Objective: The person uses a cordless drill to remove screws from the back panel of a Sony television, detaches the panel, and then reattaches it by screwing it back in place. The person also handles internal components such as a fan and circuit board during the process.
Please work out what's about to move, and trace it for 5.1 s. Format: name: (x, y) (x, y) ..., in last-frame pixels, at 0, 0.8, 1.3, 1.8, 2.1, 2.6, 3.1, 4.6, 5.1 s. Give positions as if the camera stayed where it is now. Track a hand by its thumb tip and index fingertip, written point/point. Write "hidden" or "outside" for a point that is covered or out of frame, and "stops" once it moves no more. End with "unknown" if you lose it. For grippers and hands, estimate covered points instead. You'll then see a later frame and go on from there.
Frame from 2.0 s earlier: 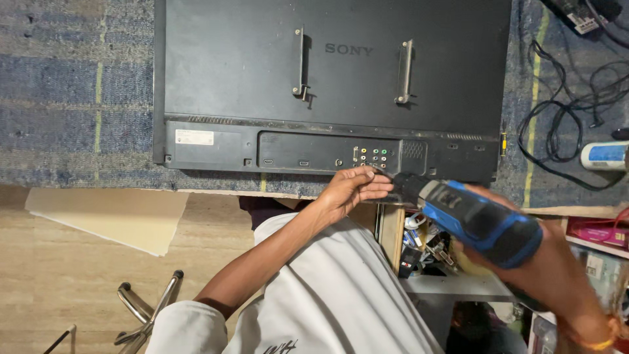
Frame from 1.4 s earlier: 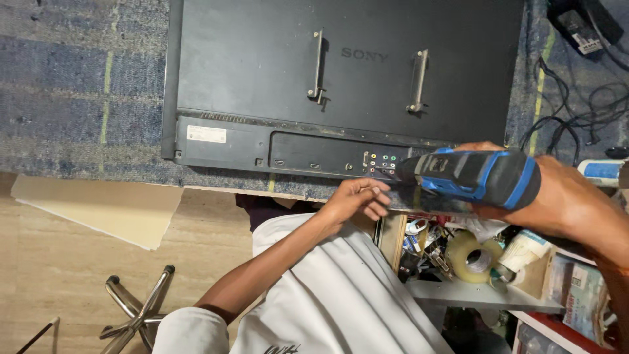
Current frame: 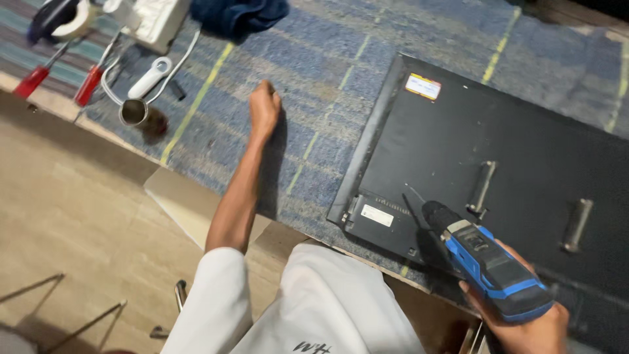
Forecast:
blue and black cordless drill: (488, 265) outside outside outside outside outside outside (576, 350) outside
small screw: hidden (530, 224) (589, 322) outside outside outside hidden hidden hidden
left hand: (279, 94)/(279, 92) (526, 210)/(531, 218) (590, 310)/(599, 324) outside outside outside outside (350, 94)/(349, 94) (490, 197)/(497, 203)
right hand: (466, 286)/(498, 244) outside outside outside outside outside outside (540, 339)/(579, 310) outside

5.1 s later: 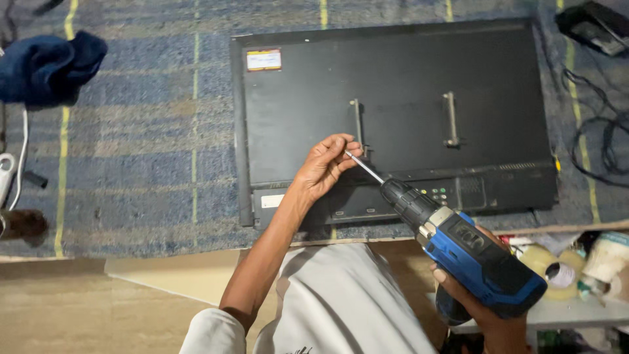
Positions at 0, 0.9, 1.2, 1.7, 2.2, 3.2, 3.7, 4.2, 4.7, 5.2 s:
blue and black cordless drill: (474, 261) (564, 339) outside (602, 327) (595, 268) (454, 187) (327, 176) (224, 166) (138, 158) (158, 135)
black power adapter cable: (599, 133) (599, 133) (599, 133) (599, 133) (599, 133) (599, 133) (626, 144) outside (488, 172) (514, 192)
small screw: (347, 152) (442, 197) (482, 216) (484, 224) hidden hidden hidden hidden hidden hidden
left hand: (337, 139)/(347, 140) (439, 188)/(442, 195) (476, 209)/(489, 216) (482, 226)/(496, 230) (490, 241)/(501, 249) (467, 262)/(450, 219) unknown
right hand: (440, 275)/(465, 232) (546, 345)/(586, 329) outside/(597, 347) (582, 344)/(609, 304) (606, 307)/(600, 245) (472, 217)/(465, 205) outside outside (363, 228)/(366, 207) (361, 222)/(359, 214)

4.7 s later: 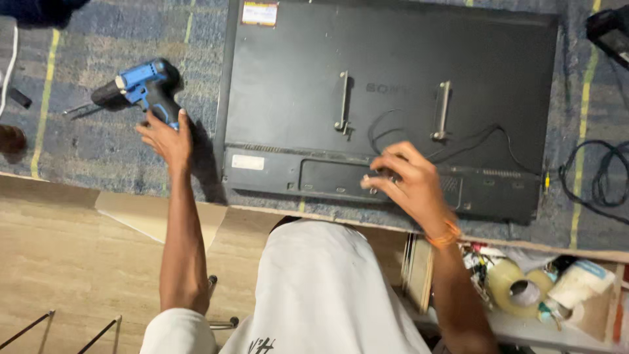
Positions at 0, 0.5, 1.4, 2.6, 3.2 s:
blue and black cordless drill: (147, 87) (171, 67) stops
black power adapter cable: (511, 152) (515, 180) (582, 174) (625, 172) (625, 172)
left hand: (174, 109)/(148, 110) (301, 161)/(293, 136) (300, 154)/(292, 133) (252, 130)/(233, 130) (237, 122)/(232, 136)
right hand: (369, 188)/(376, 168) (364, 189)/(364, 180) (451, 180)/(458, 170) (575, 203)/(566, 210) (573, 180)/(554, 193)

